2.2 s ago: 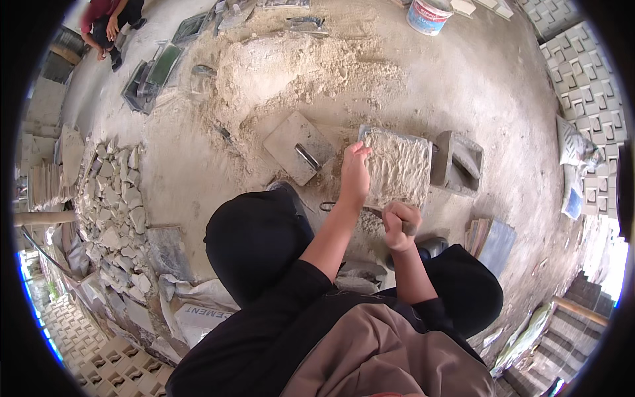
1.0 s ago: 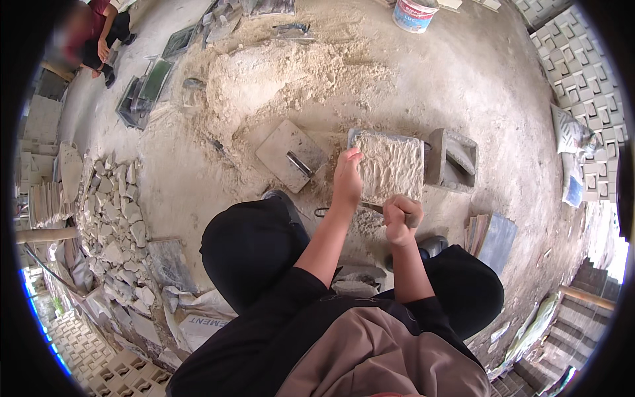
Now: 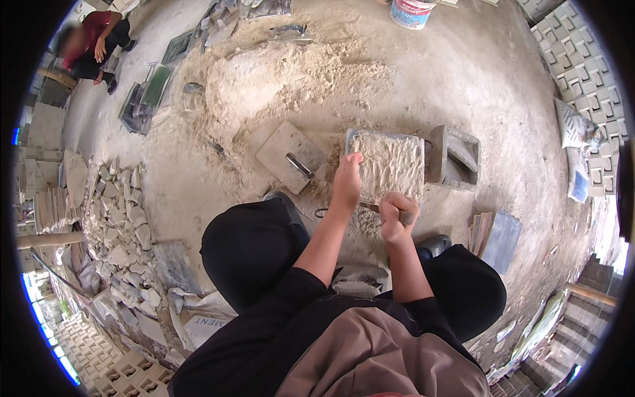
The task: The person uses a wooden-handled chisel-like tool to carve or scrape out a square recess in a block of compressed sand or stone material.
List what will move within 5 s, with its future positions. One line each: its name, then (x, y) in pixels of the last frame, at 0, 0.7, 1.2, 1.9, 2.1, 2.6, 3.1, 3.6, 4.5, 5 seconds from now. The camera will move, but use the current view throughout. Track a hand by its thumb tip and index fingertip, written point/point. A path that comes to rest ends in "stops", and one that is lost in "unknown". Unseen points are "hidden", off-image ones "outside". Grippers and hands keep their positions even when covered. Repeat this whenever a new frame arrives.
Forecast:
wooden-handled chisel-like tool: (383, 210) (382, 210) (380, 213) (377, 215) (377, 215) (381, 213) (394, 215) (408, 212) (431, 210) (436, 212)
left hand: (352, 157)/(359, 152) (352, 157)/(360, 152) (349, 158)/(359, 154) (351, 156)/(360, 153) (350, 155)/(359, 151) (350, 156)/(360, 153) (358, 157)/(367, 155) (373, 165)/(373, 160) (379, 195)/(377, 177) (381, 195)/(380, 180)
right hand: (388, 201)/(390, 215) (382, 201)/(386, 213) (381, 208)/(384, 215) (379, 211)/(383, 217) (378, 210)/(382, 217) (388, 205)/(390, 218) (399, 211)/(402, 222) (407, 216)/(410, 221) (437, 212)/(435, 218) (447, 209)/(447, 222)

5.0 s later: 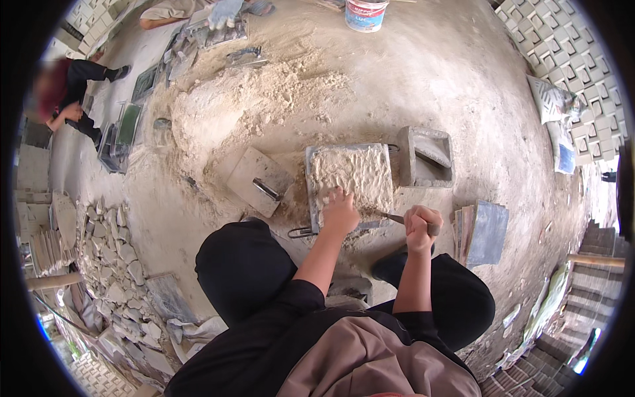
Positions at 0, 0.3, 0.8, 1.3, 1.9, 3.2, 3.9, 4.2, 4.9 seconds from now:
wooden-handled chisel-like tool: (403, 220) (404, 222) (397, 224) (390, 221) (388, 204) (401, 174) (406, 153) stops
left hand: (351, 208)/(349, 192) (353, 207)/(351, 192) (353, 206)/(351, 189) (350, 202)/(349, 187) (318, 191)/(304, 188) (305, 207)/(303, 207) (303, 211)/(301, 210) stops
right hand: (414, 216)/(416, 229) (416, 216)/(418, 229) (405, 220)/(408, 232) (402, 214)/(403, 226) (396, 189)/(399, 204) (428, 155)/(423, 172) (445, 119)/(431, 142) (450, 123)/(431, 142) (448, 126)/(432, 145)

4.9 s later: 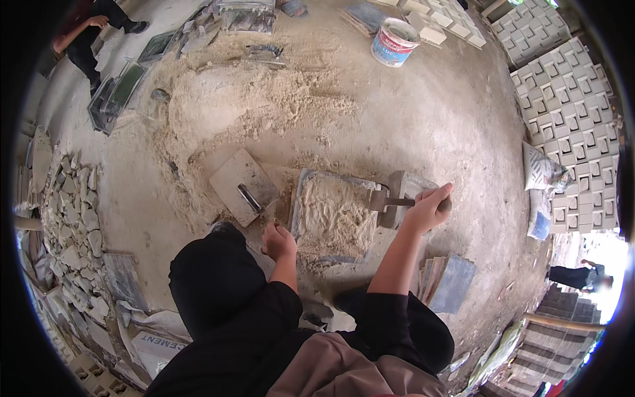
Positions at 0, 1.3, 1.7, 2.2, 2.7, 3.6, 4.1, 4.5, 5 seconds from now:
wooden-handled chisel-like tool: (407, 202) (398, 251) (398, 237) (402, 206) (393, 186) (355, 176) (344, 174) (342, 174) (339, 181)
right hand: (450, 186)/(430, 199) (435, 232)/(417, 248) (438, 220)/(419, 232) (437, 183)/(420, 199) (407, 171)/(408, 186) (367, 167)/(370, 178) (363, 166)/(368, 177) (356, 165)/(361, 176) (354, 176)/(358, 187)

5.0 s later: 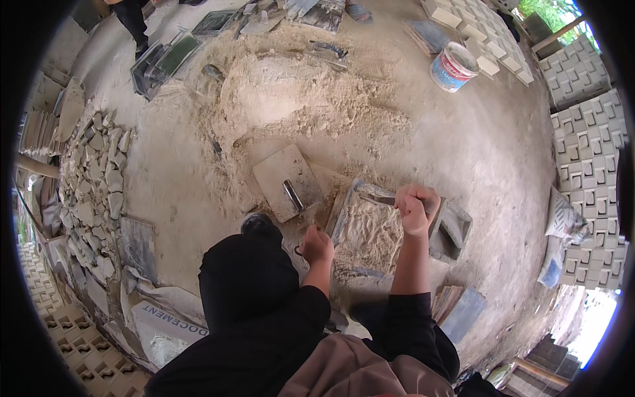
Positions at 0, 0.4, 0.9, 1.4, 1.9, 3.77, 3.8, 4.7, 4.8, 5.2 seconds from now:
wooden-handled chisel-like tool: (396, 201) (390, 215) (384, 238) (383, 248) (382, 246) (344, 308) (345, 307) (360, 281) stops
left hand: (320, 232)/(318, 228) (319, 232)/(318, 229) (319, 231)/(318, 229) (319, 231)/(317, 228) (320, 230)/(317, 227) (308, 226)/(316, 230) (304, 226)/(313, 229) (313, 228)/(323, 234) stops
right hand: (411, 200)/(413, 211) (404, 215)/(406, 226) (396, 246)/(400, 252) (395, 257)/(397, 260) (394, 251)/(397, 257) (339, 315)/(349, 314) (340, 313)/(349, 313) (370, 292)/(372, 296) stops

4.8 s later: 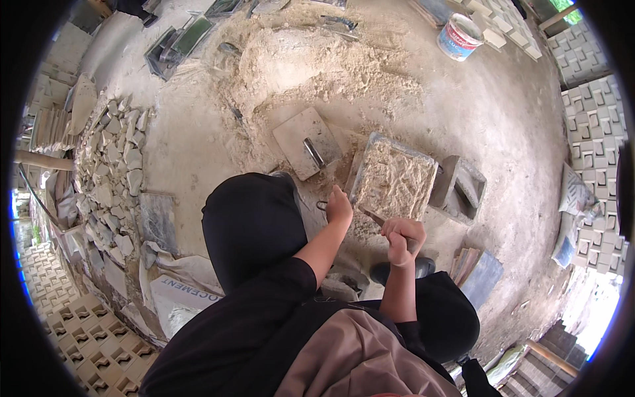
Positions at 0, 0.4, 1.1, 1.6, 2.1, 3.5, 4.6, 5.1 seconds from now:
wooden-handled chisel-like tool: (385, 224) (384, 221) (403, 224) (406, 227) (406, 228) (425, 230) (432, 234) (431, 232)
right hand: (393, 231)/(395, 237) (388, 231)/(392, 236) (408, 235)/(412, 240) (408, 233)/(412, 236) (409, 233)/(412, 236) (446, 218)/(433, 236) (455, 221)/(442, 240) (455, 221)/(442, 238)

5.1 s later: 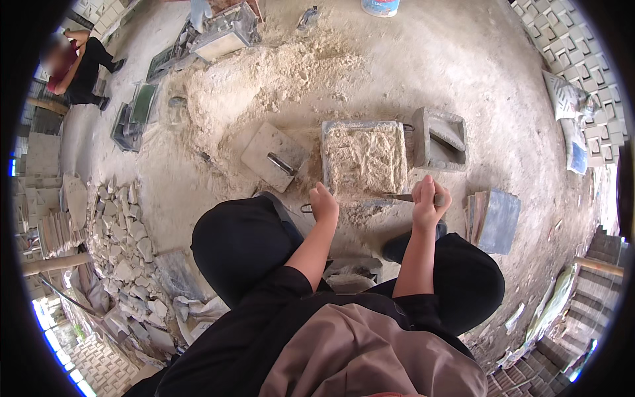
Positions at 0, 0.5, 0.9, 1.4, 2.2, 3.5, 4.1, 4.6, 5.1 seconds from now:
wooden-handled chisel-like tool: (409, 198) (411, 198) (409, 202) (395, 198) (381, 198) (345, 168) (357, 151) (362, 160) (352, 167)
right hand: (430, 176)/(424, 199) (427, 176)/(422, 199) (423, 179)/(417, 201) (407, 179)/(404, 199) (394, 177)/(392, 200) (337, 115)/(342, 138) (355, 94)/(355, 119) (356, 104)/(360, 128) (351, 122)/(354, 147)

